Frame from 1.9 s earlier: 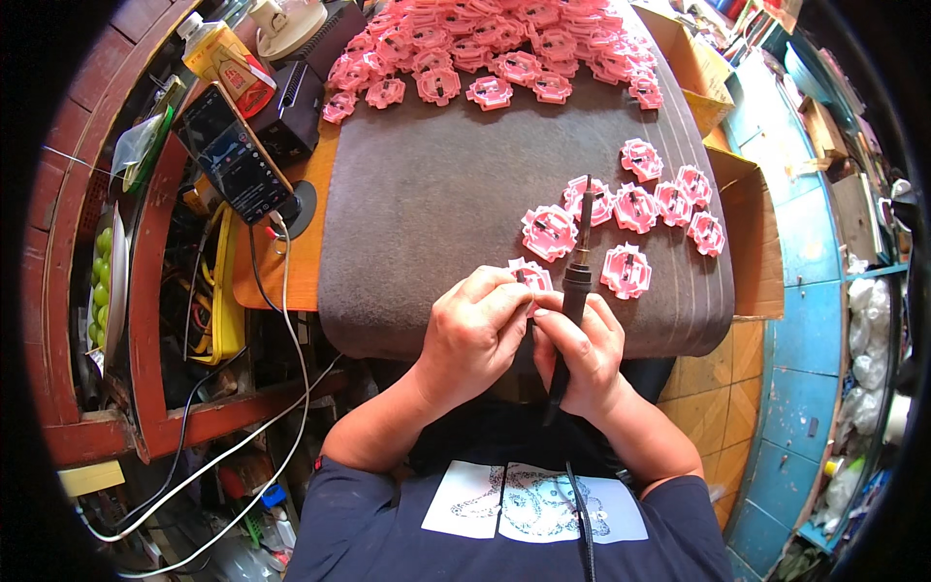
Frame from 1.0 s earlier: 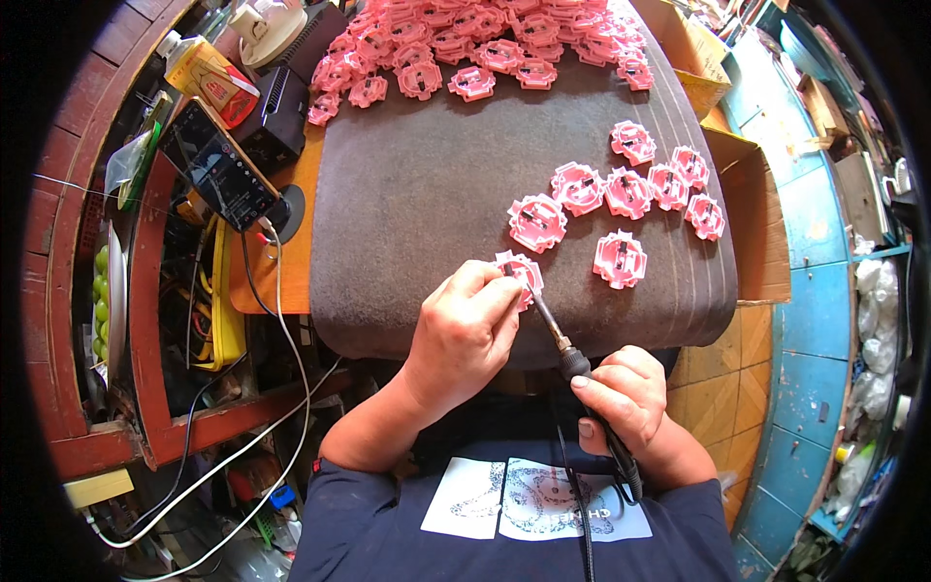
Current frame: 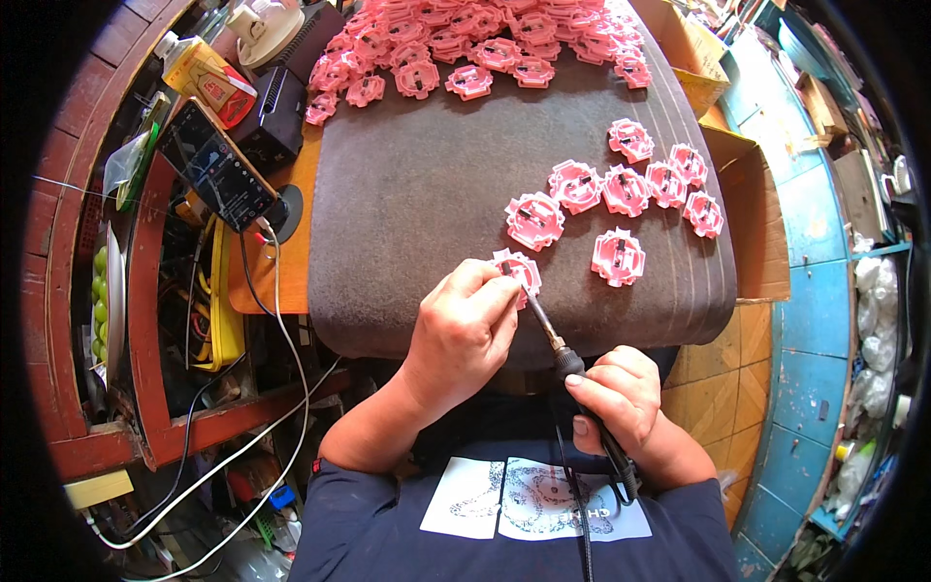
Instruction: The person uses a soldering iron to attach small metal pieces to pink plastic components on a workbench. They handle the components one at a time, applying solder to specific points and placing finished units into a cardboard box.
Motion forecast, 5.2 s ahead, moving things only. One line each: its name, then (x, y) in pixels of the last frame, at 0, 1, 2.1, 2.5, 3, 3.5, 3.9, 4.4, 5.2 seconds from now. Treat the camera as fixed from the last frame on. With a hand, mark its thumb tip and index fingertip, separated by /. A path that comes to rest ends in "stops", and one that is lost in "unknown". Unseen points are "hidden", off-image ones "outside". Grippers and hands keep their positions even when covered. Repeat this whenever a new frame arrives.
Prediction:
black soldering iron: (569, 362) (689, 288) (729, 297) (735, 315) (768, 321) (779, 349) (782, 328) (739, 282) (731, 284)
pink plastic component: (516, 275) (515, 277) (527, 282) (587, 252) hidden hidden hidden hidden hidden
pink plastic component: (575, 185) (575, 185) (575, 185) (575, 185) (620, 149) hidden hidden hidden hidden
pink plastic component: (624, 191) (624, 191) (624, 191) (624, 191) (656, 177) hidden hidden hidden hidden
pink plastic component: (665, 183) (665, 183) (665, 183) (665, 183) (713, 184) hidden hidden hidden hidden
pink plastic component: (703, 214) (703, 214) (703, 214) (703, 214) (732, 229) hidden hidden hidden hidden
pink plastic component: (630, 140) (630, 140) (630, 140) (630, 140) (630, 140) (653, 114) hidden hidden hidden
pink plastic component: (618, 256) (618, 256) (618, 256) (618, 256) (674, 225) hidden hidden hidden hidden
left hand: (514, 301)/(517, 289) (512, 301)/(516, 287) (522, 306)/(531, 295) (593, 273)/(578, 211) (690, 258)/(686, 177) (710, 176)/(679, 128) (732, 205)/(741, 170) (644, 18)/outside (582, 22)/(566, 4)
right hand: (566, 413)/(568, 379) (644, 323)/(654, 306) (647, 320)/(694, 301) (659, 332)/(705, 321) (706, 330)/(749, 323) (728, 349)/(765, 343) (730, 337)/(765, 327) (681, 308)/(719, 292) (679, 299)/(707, 290)

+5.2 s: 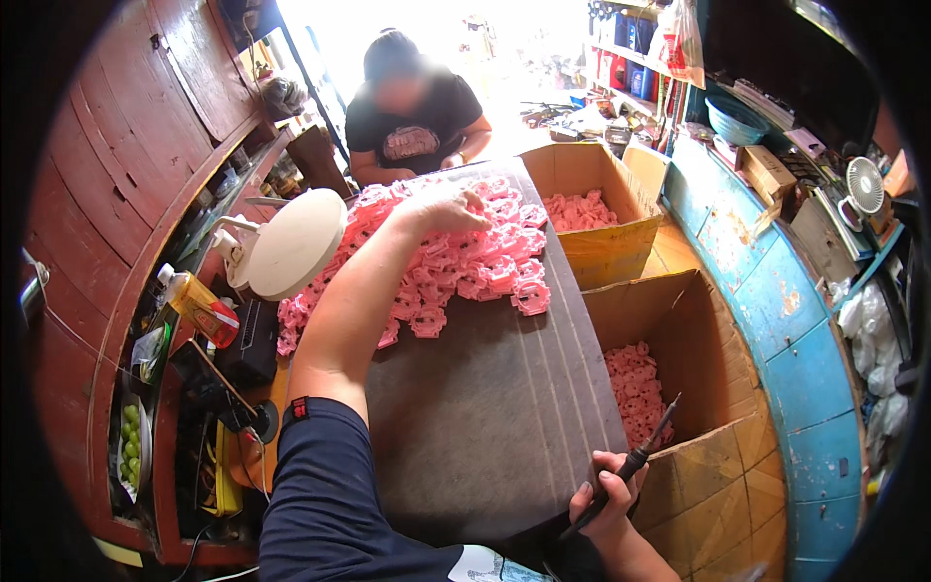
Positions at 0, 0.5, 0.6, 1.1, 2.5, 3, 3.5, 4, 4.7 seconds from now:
black soldering iron: (636, 460) (616, 276) (583, 254) (531, 297) (503, 395) (472, 425) (449, 457) (486, 455) (485, 439)
left hand: (488, 230)/(479, 208) (473, 269)/(469, 248) (474, 277)/(469, 251) (465, 350)/(471, 310) (411, 454)/(412, 419) (399, 465)/(402, 425) (384, 491)/(375, 460) (403, 490)/(387, 452) (413, 452)/(411, 415)
right hand: (584, 483)/(603, 475) (566, 338)/(595, 289) (540, 300)/(567, 258) (507, 324)/(519, 284) (478, 454)/(478, 420) (460, 476)/(445, 452) (434, 515)/(425, 483) (482, 498)/(456, 479) (457, 483)/(458, 456)

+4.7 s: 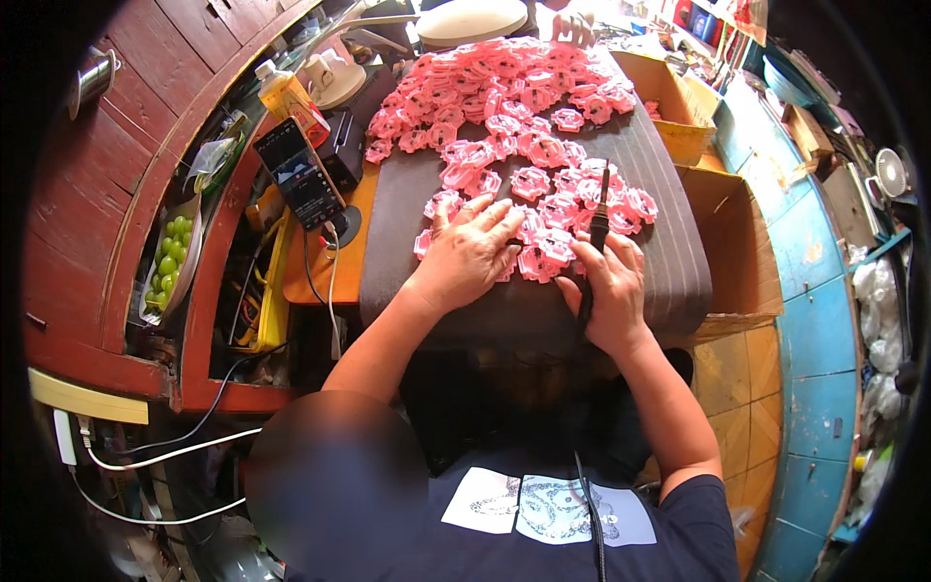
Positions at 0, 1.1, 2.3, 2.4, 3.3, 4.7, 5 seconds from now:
black soldering iron: (599, 226) (607, 221) (650, 230) (648, 233) (736, 264) (720, 247) (648, 216)
pink plastic component: (444, 207) (450, 210) (457, 221) stops
left hand: (514, 251)/(517, 213) (520, 249)/(537, 217) (436, 237)/(433, 215) (448, 241)/(447, 215) (429, 486)/(423, 486) (426, 442)/(431, 434) (552, 281)/(579, 247)
right hand: (561, 278)/(573, 240) (578, 266)/(581, 244) (609, 283)/(622, 251) (607, 285)/(618, 252) (707, 288)/(721, 262) (673, 285)/(692, 255) (615, 264)/(625, 236)

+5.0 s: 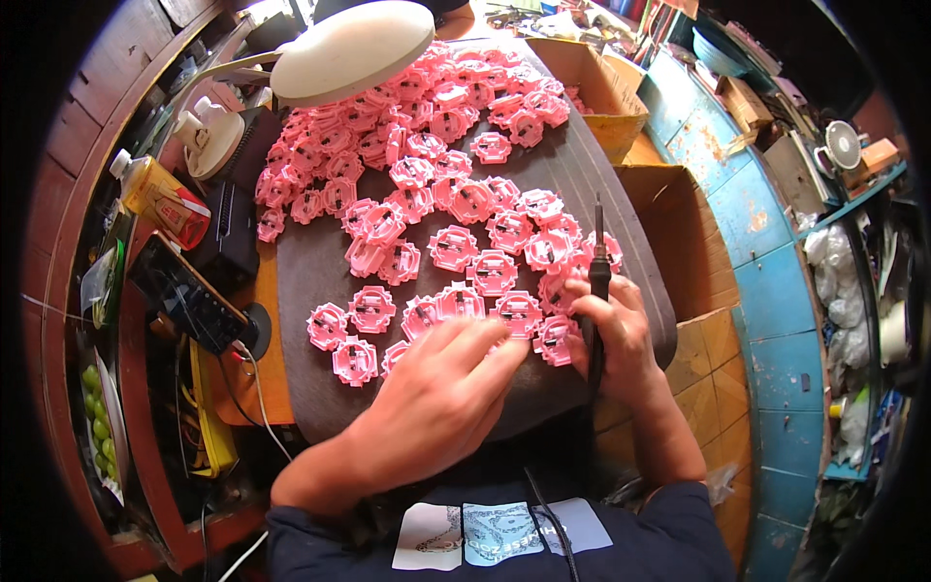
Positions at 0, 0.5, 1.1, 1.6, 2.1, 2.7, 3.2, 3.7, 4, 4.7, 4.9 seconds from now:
black soldering iron: (599, 272) (624, 236) (597, 207) (611, 215) (624, 211) (633, 210) (636, 210) (639, 211) stops
pink plastic component: (556, 340) (556, 367) stops
pink plastic component: (365, 255) (365, 255) (365, 255) (362, 257) (358, 260) (346, 275) (335, 290) stops
pink plastic component: (383, 223) (383, 223) (383, 223) (383, 223) (383, 223) (372, 237) (308, 255) (319, 253) (328, 251) (350, 247) (350, 247)
left hand: (496, 384)/(524, 347) (517, 301)/(537, 278) (518, 230)/(545, 206) (464, 229)/(486, 206) (370, 268)/(348, 249) (380, 253)/(369, 219) (331, 257)/(300, 243) (368, 247)/(365, 231) (377, 265)/(378, 246) (441, 324)/(438, 305) (453, 323)/(443, 303)
right hand: (564, 333)/(574, 303) (586, 304)/(605, 257) (564, 286)/(578, 232) (575, 283)/(591, 240) (591, 268)/(604, 231) (600, 261)/(610, 227) (608, 260)/(615, 228) (610, 261)/(618, 226) stops

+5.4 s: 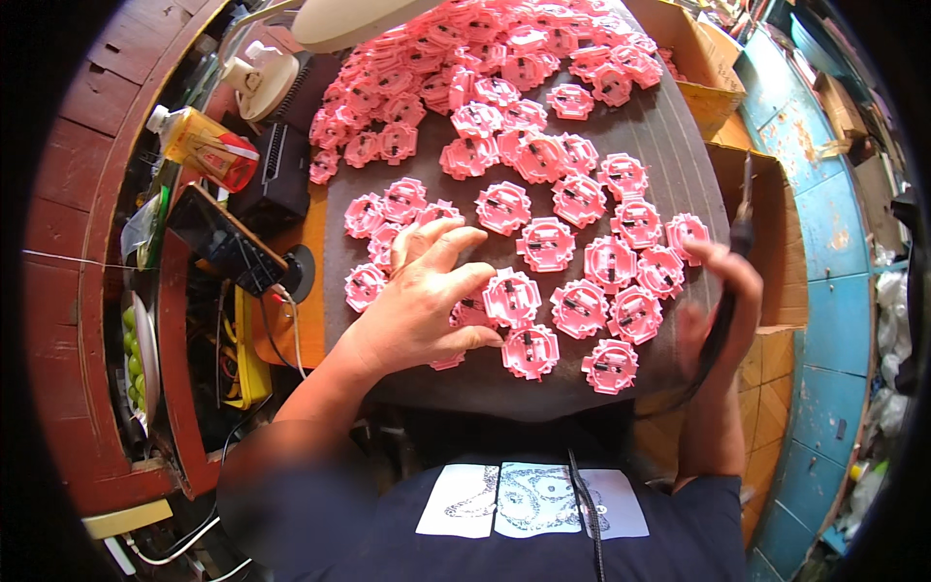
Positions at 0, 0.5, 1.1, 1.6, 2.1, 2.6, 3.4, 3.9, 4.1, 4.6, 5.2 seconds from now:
black soldering iron: (742, 233) (646, 335) (603, 350) (580, 332) (711, 302) stops
pink plastic component: (529, 351) (529, 351) (529, 351) (536, 350) (549, 367) stops
pink plastic component: (503, 207) (503, 207) (503, 207) (496, 238) (489, 249) (481, 261) stops
left hand: (491, 341)/(488, 276) (463, 336)/(491, 286) (488, 334)/(504, 306) (474, 267)/(498, 252) (524, 281)/(552, 256) (467, 183)/(471, 169) (466, 214)/(481, 206) (530, 182)/(560, 145) (473, 161)/(478, 112) (453, 181)/(435, 166) (555, 186)/(581, 172)
right hand: (677, 297)/(714, 256) (588, 383)/(609, 365) (549, 402)/(560, 382) (552, 379)/(544, 360) (640, 351)/(677, 323) (647, 344)/(682, 316) (651, 344)/(682, 319) (652, 342)/(679, 319) (653, 344)/(683, 321) (647, 342)/(678, 320) (645, 344)/(674, 321)

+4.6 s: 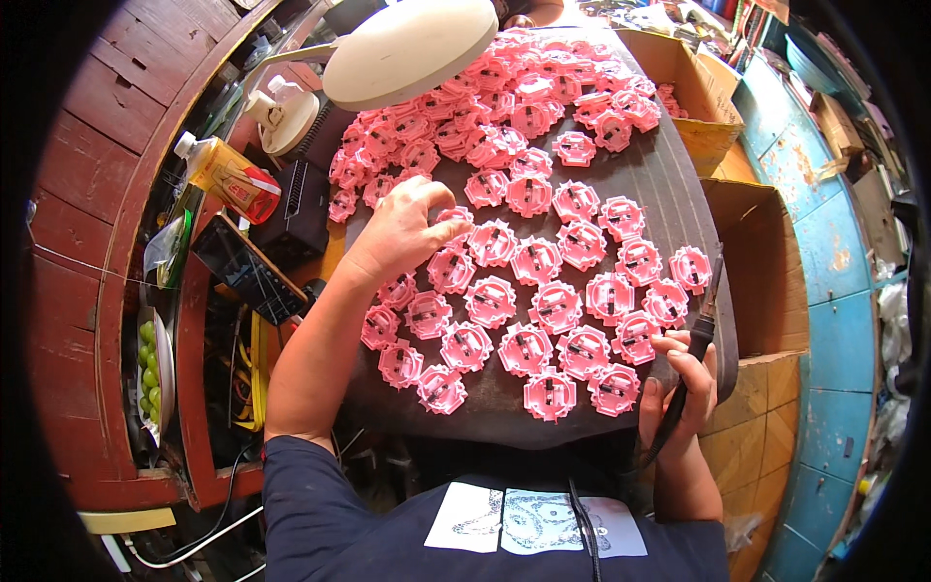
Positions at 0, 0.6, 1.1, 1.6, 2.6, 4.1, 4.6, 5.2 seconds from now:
black soldering iron: (703, 332) (700, 332) (701, 335) (698, 333) (725, 328) (425, 493) (536, 468) (570, 450)
thin solder wire: hidden hidden hidden hidden hidden (394, 542) (505, 449) (557, 473)
left hand: (465, 225)/(447, 210) (559, 231)/(583, 216) (495, 186)/(537, 163) (454, 200)/(480, 188) (317, 441)/(320, 440) (377, 557)/(374, 555) (474, 519)/(470, 462) (549, 498)/(559, 467)
right hand: (644, 376)/(674, 353) (643, 377)/(669, 354) (642, 379)/(670, 357) (643, 378)/(668, 355) (693, 367)/(706, 332) (439, 533)/(425, 542) (541, 528)/(526, 515) (568, 506)/(559, 495)

